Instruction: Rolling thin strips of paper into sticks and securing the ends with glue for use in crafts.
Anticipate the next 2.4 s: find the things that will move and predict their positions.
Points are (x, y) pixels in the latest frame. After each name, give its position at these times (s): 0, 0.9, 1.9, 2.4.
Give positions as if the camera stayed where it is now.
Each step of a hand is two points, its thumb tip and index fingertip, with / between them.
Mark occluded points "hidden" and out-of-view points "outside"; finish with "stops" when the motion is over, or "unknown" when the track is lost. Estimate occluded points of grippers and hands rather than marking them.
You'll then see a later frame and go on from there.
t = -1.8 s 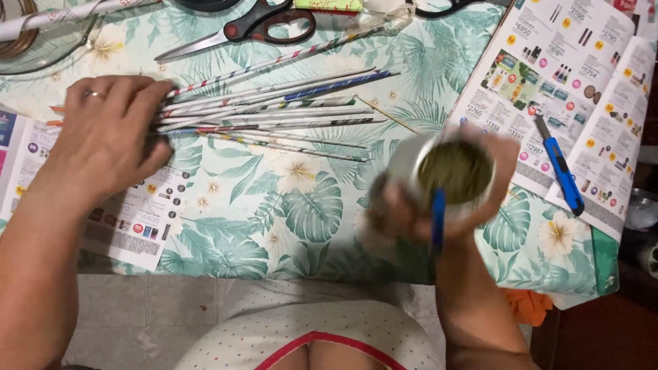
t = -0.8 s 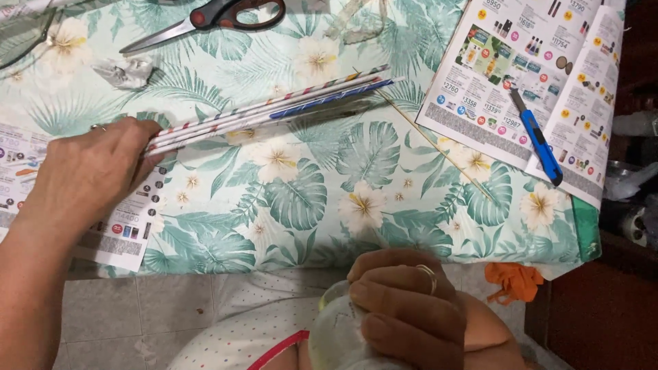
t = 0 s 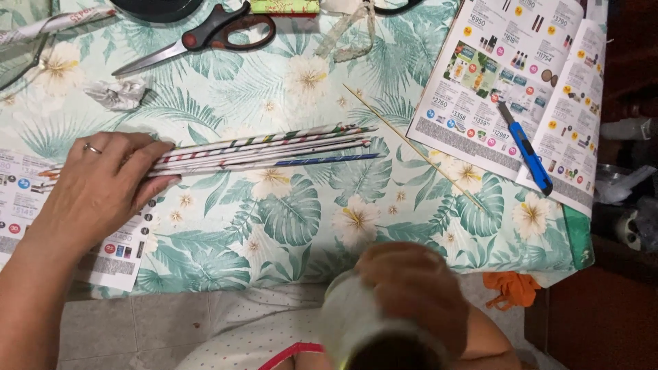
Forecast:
bundle of rolled paper sticks: (216, 156) (221, 106) (223, 115) (223, 115)
blue utility knife: (527, 152) (527, 152) (623, 207) (570, 228)
open cosmetics catalog: (519, 87) (519, 87) (615, 128) (601, 143)
double-page catalog sheet with green advert: (514, 82) (514, 82) (617, 135) (615, 147)
left hand: (172, 181)/(166, 142) (185, 131)/(187, 106) (448, 163)/(460, 133) (426, 136)/(437, 142)
right hand: (459, 229)/(483, 231) (431, 55)/(467, 22) (625, 205)/(620, 185) (569, 211)/(575, 199)

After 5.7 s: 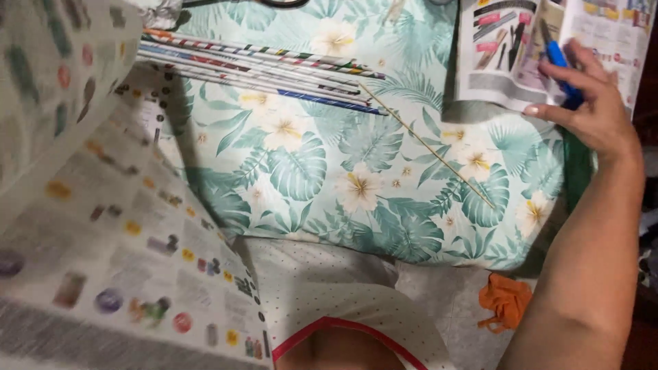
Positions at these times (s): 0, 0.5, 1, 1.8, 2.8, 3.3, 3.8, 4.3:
blue utility knife: (560, 70) (575, 106) stops
open cosmetics catalog: (555, 51) (509, 80) stops
double-page catalog sheet with green advert: hidden hidden (285, 149) (306, 178) (310, 179) (310, 178) (309, 183) (301, 179)
right hand: (536, 113)/(543, 66) (415, 276)/(420, 135) (441, 245)/(442, 230) (437, 222)/(438, 222) (434, 184)/(450, 204) (430, 177)/(458, 180) (423, 176)/(437, 154) (317, 221)/(308, 172)

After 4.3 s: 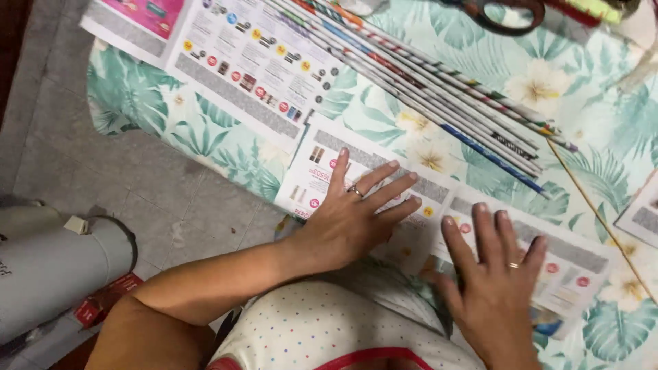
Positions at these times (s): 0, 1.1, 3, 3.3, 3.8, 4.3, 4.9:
thin wooden skewer: (604, 226) (604, 226) (604, 226) (604, 226) (657, 208) (529, 276) (512, 344)
double-page catalog sheet with green advert: (437, 226) (446, 229) hidden hidden hidden hidden outside
paper strip with pink Kotex advert: (200, 46) (270, 70) (406, 207) (406, 200) (383, 181) (380, 179) (371, 153)
left hand: (391, 224)/(415, 204) (243, 120)/(220, 94) (526, 196)/(585, 244) (499, 257)/(559, 254) (419, 247)/(458, 225) (402, 253)/(446, 230) (397, 260)/(446, 249)

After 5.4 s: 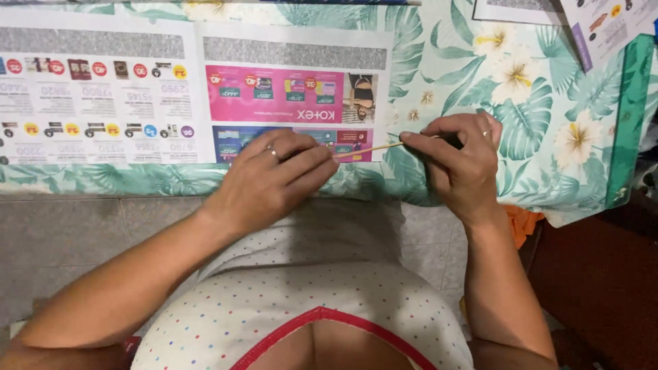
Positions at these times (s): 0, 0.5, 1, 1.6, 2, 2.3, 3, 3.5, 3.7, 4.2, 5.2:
thin wooden skewer: (386, 147) (390, 147) (423, 148) (426, 151) (450, 122) (451, 119) (452, 129) (468, 123) (470, 122) (448, 121) (421, 131)
left hand: (322, 168)/(333, 162) (310, 169)/(326, 155) (297, 185)/(337, 176) (300, 193)/(334, 177) (348, 147)/(349, 142) (344, 148)/(343, 154) (341, 147)/(346, 149) (344, 149)/(340, 153) (339, 145)/(346, 153) (333, 145)/(346, 148) (318, 158)/(327, 157)
right hand: (420, 136)/(406, 138) (379, 153)/(377, 152) (398, 144)/(393, 149) (399, 156)/(391, 158) (420, 129)/(411, 135) (385, 155)/(385, 145) (381, 157)/(380, 150) (376, 137)/(382, 143) (373, 134)/(379, 140) (369, 135)/(369, 135) (354, 148)/(363, 148)

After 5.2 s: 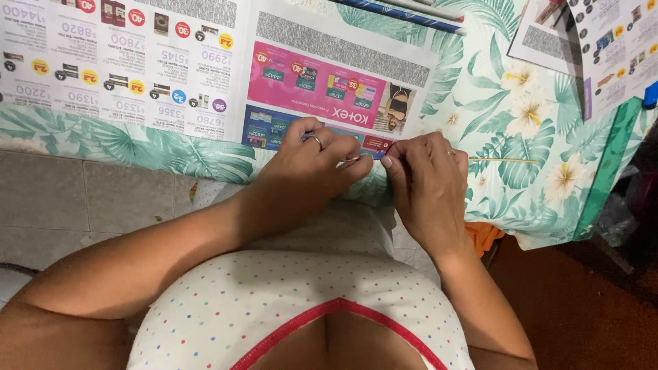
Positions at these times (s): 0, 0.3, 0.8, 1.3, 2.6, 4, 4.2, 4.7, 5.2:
thin wooden skewer: (471, 158) (467, 160) (458, 159) (468, 157) (451, 151) (457, 134) (459, 131) (459, 129) (458, 118)
left hand: (348, 159)/(361, 160) (348, 157)/(359, 159) (351, 154)/(359, 159) (356, 161)/(357, 158) (340, 168)/(363, 119) (346, 161)/(355, 105) (345, 160)/(354, 101) (340, 143)/(358, 93) (331, 134)/(350, 84)
right hand: (385, 156)/(392, 157) (383, 157)/(383, 156) (375, 156)/(378, 156) (372, 152)/(383, 156) (362, 181)/(372, 158) (349, 174)/(361, 139) (344, 182)/(360, 139) (336, 186)/(352, 142) (328, 178)/(352, 128)

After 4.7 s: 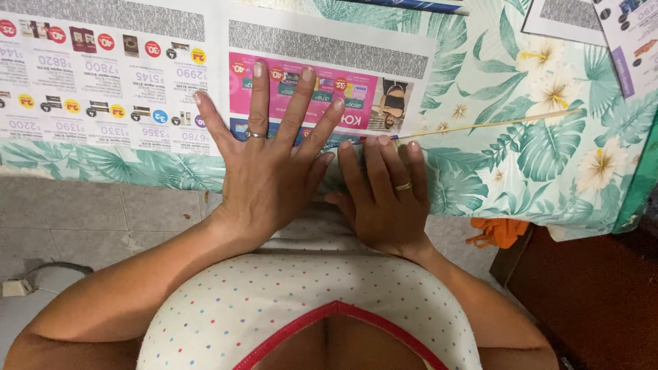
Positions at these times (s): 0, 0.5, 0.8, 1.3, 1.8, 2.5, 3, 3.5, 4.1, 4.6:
thin wooden skewer: (463, 128) (460, 118) (458, 109) (451, 102) (449, 88) (445, 72) (448, 73) (449, 74) (415, 93) (416, 97)
paper strip with pink Kotex advert: (221, 82) (220, 81) (220, 80) (218, 77) (221, 75) (215, 72) (214, 69) (219, 66) stops
left hand: (335, 147)/(346, 96) (325, 139)/(336, 88) (320, 134)/(332, 83) (297, 117)/(300, 60) (275, 94)/(253, 35) (270, 107)/(267, 45) (309, 97)/(324, 110) (317, 93)/(327, 105) (301, 110)/(324, 110) (248, 143)/(276, 127)
right hand: (328, 200)/(345, 149) (318, 192)/(343, 135) (315, 191)/(335, 136) (303, 188)/(333, 123) (298, 177)/(314, 117) (329, 143)/(332, 108) (376, 133)/(383, 92) (491, 46)/(477, 57) (422, 91)/(417, 85) (341, 141)/(336, 111)

